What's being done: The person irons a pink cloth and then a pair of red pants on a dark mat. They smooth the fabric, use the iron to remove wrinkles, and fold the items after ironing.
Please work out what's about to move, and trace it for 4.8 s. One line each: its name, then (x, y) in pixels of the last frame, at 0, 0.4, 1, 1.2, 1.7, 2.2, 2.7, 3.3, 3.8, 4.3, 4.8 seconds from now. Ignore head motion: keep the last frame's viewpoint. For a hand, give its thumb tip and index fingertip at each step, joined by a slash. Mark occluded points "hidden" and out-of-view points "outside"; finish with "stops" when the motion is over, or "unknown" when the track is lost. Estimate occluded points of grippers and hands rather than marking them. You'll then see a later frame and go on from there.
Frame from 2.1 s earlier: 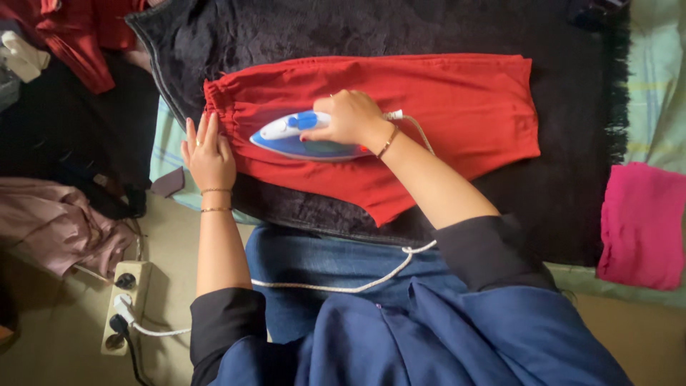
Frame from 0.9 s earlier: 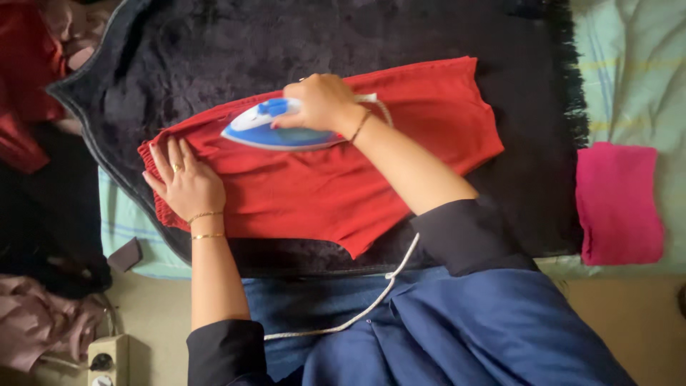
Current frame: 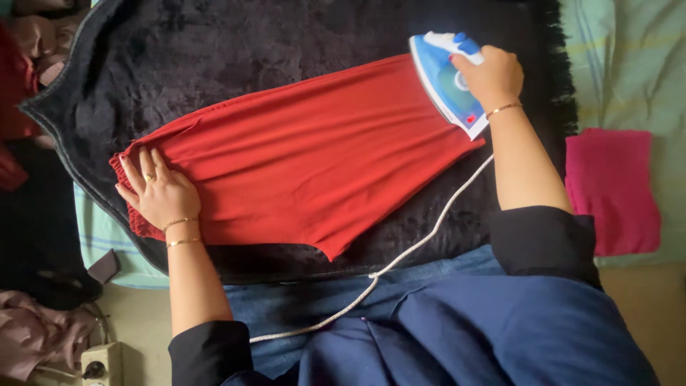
blue and white iron: (450, 84) (394, 120) (382, 149) (442, 135) (589, 178) (615, 200) (611, 214) stops
red pants: (300, 161) (300, 161) (300, 161) (300, 161) (300, 161) (318, 150) (308, 137) (333, 163) (337, 185) (343, 178) (342, 162)
left hand: (173, 170)/(155, 153) (169, 168)/(153, 151) (166, 164)/(154, 144) (167, 164)/(153, 146) (171, 173)/(160, 158) (163, 200)/(124, 190) (308, 244)/(319, 227) (335, 260)/(348, 243) (231, 136)/(224, 106) (179, 129)/(170, 131) (200, 176)/(199, 172)
right hand: (454, 60)/(475, 64) (402, 114)/(421, 105) (379, 139)/(398, 131) (449, 114)/(470, 118) (623, 163)/(615, 172) (668, 177)/outside (481, 128)/(486, 133) (496, 167)/(504, 162) (467, 123)/(463, 98) (485, 108)/(488, 105) (485, 160)/(481, 155)

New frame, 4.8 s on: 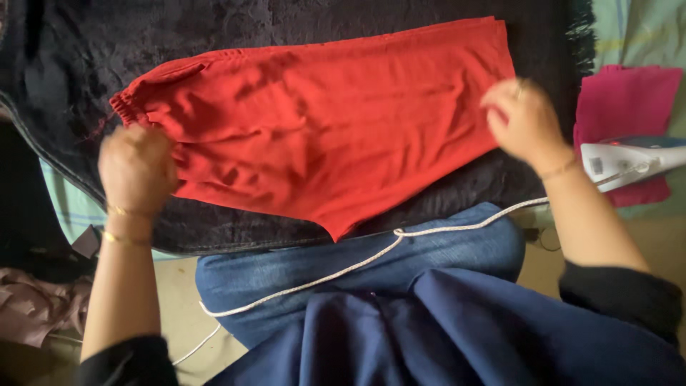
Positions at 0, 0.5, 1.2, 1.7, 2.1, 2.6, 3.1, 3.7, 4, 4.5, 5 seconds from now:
red pants: (327, 123) (323, 120) (321, 101) (325, 108) (326, 106) (317, 99) (320, 104) (320, 105) (327, 102) (323, 104) (318, 102)
left hand: (169, 152)/(166, 148) (178, 188)/(180, 176) (171, 140)/(163, 148) (193, 153)/(174, 158) (317, 146)/(315, 123) (298, 71)/(288, 70) (300, 106)/(283, 106) (198, 178)/(184, 150) (159, 162)/(159, 149) (183, 126)/(161, 140) (175, 127)/(151, 126)
right hand: (490, 110)/(485, 104) (436, 181)/(424, 168) (458, 97)/(470, 103) (476, 103)/(492, 109) (485, 133)/(497, 113) (494, 84)/(498, 82) (504, 90)/(512, 93) (374, 88)/(380, 59) (324, 86)/(330, 76) (326, 69)/(335, 65) (409, 90)/(419, 75)

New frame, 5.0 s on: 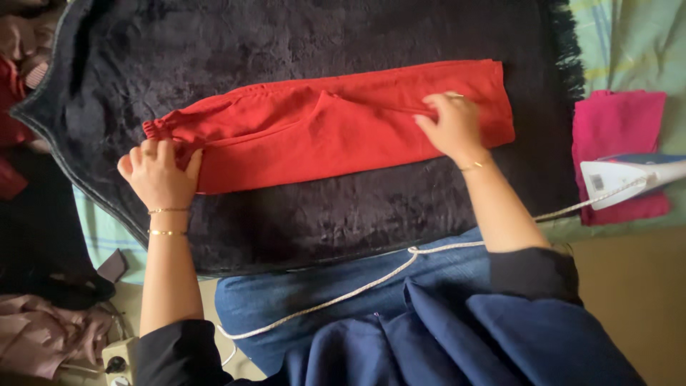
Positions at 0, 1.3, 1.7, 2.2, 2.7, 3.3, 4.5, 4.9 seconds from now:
blue and white iron: (630, 180) (418, 122) (234, 155) (236, 154) (227, 157) (213, 159) (212, 158) (208, 144)
left hand: (196, 152)/(174, 153) (195, 155)/(133, 137) (172, 134)/(151, 137) (178, 169)/(160, 156) (183, 161)/(168, 150) (173, 157)/(173, 153) stops
right hand: (417, 115)/(427, 101) (437, 149)/(437, 131) (223, 167)/(231, 153) (223, 161)/(234, 151) (214, 177)/(224, 159) (190, 172)/(211, 153) (189, 168)/(208, 144) (183, 146)/(207, 126)

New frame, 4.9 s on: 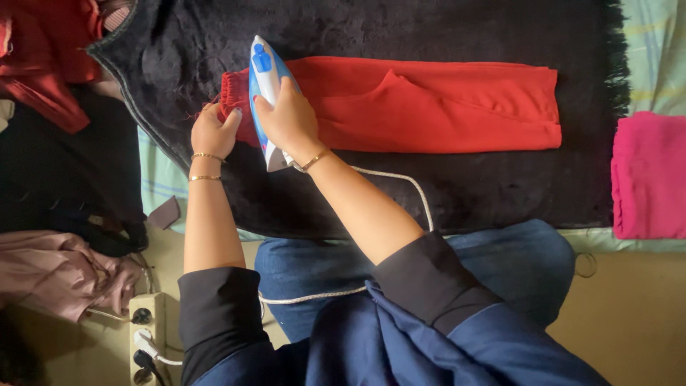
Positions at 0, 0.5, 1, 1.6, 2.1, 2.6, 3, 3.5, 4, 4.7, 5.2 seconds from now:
blue and white iron: (273, 105) (275, 103) (272, 105) (297, 88) (329, 133) (332, 132) (356, 133) (376, 136) (378, 132) (379, 133) (388, 128)
left hand: (240, 111)/(236, 109) (240, 109)/(231, 118) (232, 120)/(235, 113) (234, 114)/(224, 105) (232, 114)/(223, 106) (240, 114)/(223, 110) (238, 115)/(221, 111) (225, 103)/(212, 99) (281, 116)/(282, 100) (283, 133)/(285, 116) (288, 124)/(284, 99)
right hand: (258, 100)/(279, 86) (258, 100)/(279, 89) (256, 101)/(275, 89) (301, 70)/(302, 62) (347, 135)/(329, 114) (306, 129)/(332, 113) (334, 127)/(361, 115) (364, 151)/(381, 126) (360, 136)/(381, 115) (361, 135)/(380, 113) (369, 122)/(393, 108)

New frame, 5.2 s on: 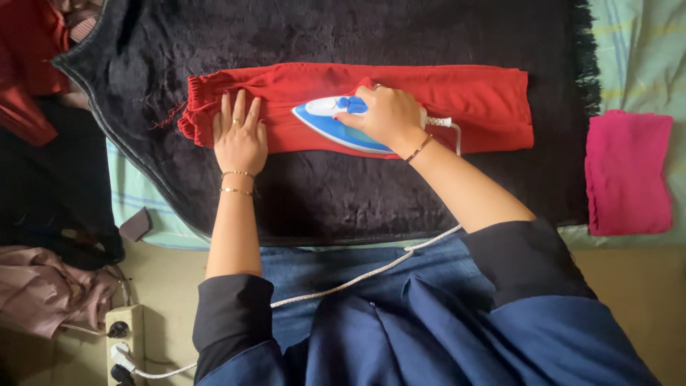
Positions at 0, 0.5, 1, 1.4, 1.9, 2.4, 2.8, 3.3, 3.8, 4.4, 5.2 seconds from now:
blue and white iron: (359, 122) (416, 104) (395, 130) (440, 121) (454, 113) (463, 133) (513, 128) (563, 143) (539, 145) (592, 139) (637, 179)
left hand: (262, 123)/(257, 98) (259, 127)/(257, 96) (255, 125)/(253, 92) (254, 125)/(252, 94) (353, 126)/(355, 103) (377, 127)/(378, 98) (377, 126)/(380, 96) (381, 120)/(381, 96) (386, 110)/(384, 83) (380, 99)/(374, 71) (360, 79)/(356, 66)
right hand: (339, 117)/(362, 103) (396, 89)/(421, 80) (375, 122)/(399, 115) (423, 109)/(446, 100) (434, 99)/(457, 94) (451, 126)/(472, 115) (500, 115)/(524, 109) (583, 110)/(598, 127) (532, 133)/(547, 126) (623, 115)/(631, 134) (522, 113)/(539, 112)

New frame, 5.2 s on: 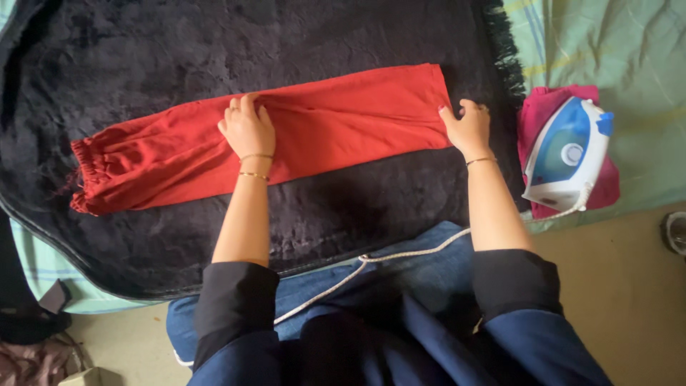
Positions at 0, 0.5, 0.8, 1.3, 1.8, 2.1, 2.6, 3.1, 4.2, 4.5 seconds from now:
red pants: (263, 137) (261, 138) (261, 140) (241, 152) (191, 155) (205, 152) (189, 162) (213, 163) (229, 171) (282, 133)
left hand: (261, 106)/(253, 93) (325, 136)/(300, 107) (326, 138)/(299, 107) (190, 124)/(207, 111) (108, 178)/(106, 168) (116, 181)/(87, 162) (88, 202)/(21, 218) (125, 182)/(97, 184) (138, 167)/(142, 149) (213, 92)/(221, 92)
right hand: (443, 106)/(461, 101) (437, 127)/(439, 114) (454, 116)/(443, 97) (382, 95)/(367, 42) (113, 248)/(94, 198) (244, 175)/(244, 161) (268, 148)/(284, 140) (286, 177)/(286, 164) (310, 191)/(306, 168) (353, 194)/(355, 173)

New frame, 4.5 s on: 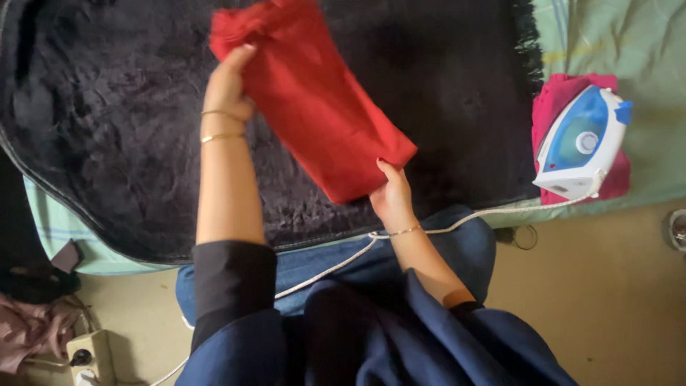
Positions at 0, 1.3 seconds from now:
red pants: (311, 102) (327, 134)
left hand: (251, 51)/(257, 53) (317, 214)/(307, 214)
right hand: (382, 163)/(382, 144) (355, 188)/(357, 158)

